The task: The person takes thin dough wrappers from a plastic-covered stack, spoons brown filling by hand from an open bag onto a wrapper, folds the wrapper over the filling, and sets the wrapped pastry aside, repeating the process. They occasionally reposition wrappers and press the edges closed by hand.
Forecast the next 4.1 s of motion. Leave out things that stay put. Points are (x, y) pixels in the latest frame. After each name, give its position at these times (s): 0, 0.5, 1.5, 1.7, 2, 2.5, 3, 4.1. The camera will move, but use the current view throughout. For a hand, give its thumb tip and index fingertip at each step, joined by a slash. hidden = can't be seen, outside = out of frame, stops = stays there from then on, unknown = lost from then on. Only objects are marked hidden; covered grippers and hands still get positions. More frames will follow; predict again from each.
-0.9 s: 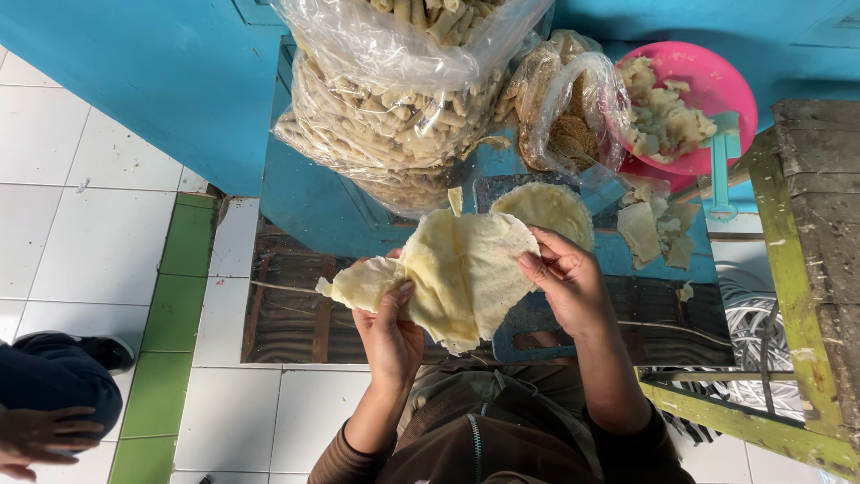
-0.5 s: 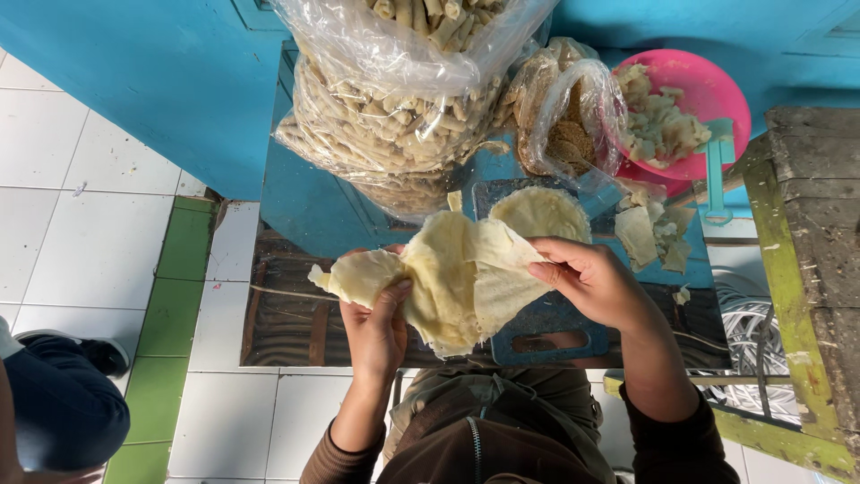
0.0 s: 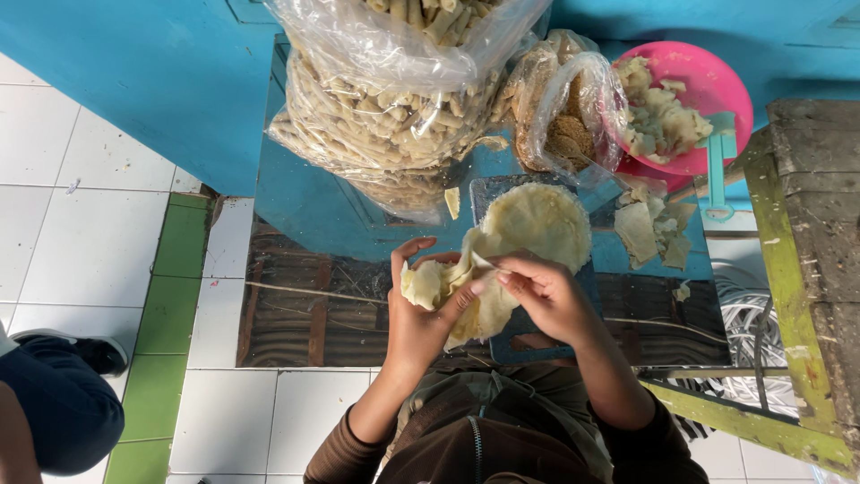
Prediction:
bunch of thin pale dough wrappers: (450, 293) (426, 276) (387, 280) (382, 284) (389, 285) (409, 289) (436, 290) (430, 273)
thin round dough wrapper: (486, 262) (512, 253) (538, 228) (537, 227) (525, 223) (534, 227) (541, 217) (541, 217)
left hand: (474, 286)/(435, 251) (404, 269)/(368, 259) (355, 274)/(335, 265) (355, 276)/(333, 267) (363, 278)/(339, 267) (389, 277)/(361, 267) (433, 276)/(402, 266) (460, 284)/(412, 242)
right hand: (504, 280)/(491, 266) (538, 269)/(523, 252) (538, 289)/(515, 264) (510, 292)/(516, 263) (521, 240)/(519, 230) (537, 292)/(534, 277) (518, 283)/(513, 269) (480, 284)/(478, 278)

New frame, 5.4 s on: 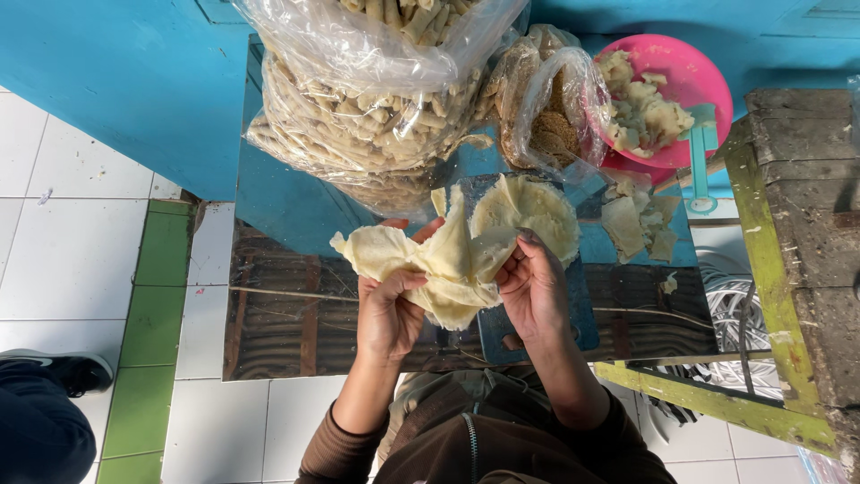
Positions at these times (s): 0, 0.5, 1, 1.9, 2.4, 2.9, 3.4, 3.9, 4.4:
bunch of thin pale dough wrappers: (430, 266) (424, 259) (412, 256) (418, 227) (418, 227) (418, 227) (418, 227) (418, 227) (433, 235)
thin round dough wrapper: (492, 253) (494, 242) (502, 239) (554, 258) (540, 201) (527, 215) (521, 226) stops
left hand: (420, 280)/(404, 221) (412, 272)/(392, 219) (381, 255)/(392, 223) (532, 307)/(522, 238) (474, 233)/(497, 217) (495, 252)/(492, 241) (476, 212)/(465, 201) (475, 209)/(467, 201) (410, 237)/(381, 213)
right hand: (531, 237)/(514, 228) (493, 266)/(496, 222) (528, 235)/(522, 198) (563, 247)/(549, 231) (579, 203)/(575, 196) (565, 231)/(558, 222) (549, 214)/(556, 194) (546, 204)/(551, 187) (513, 247)/(517, 226)

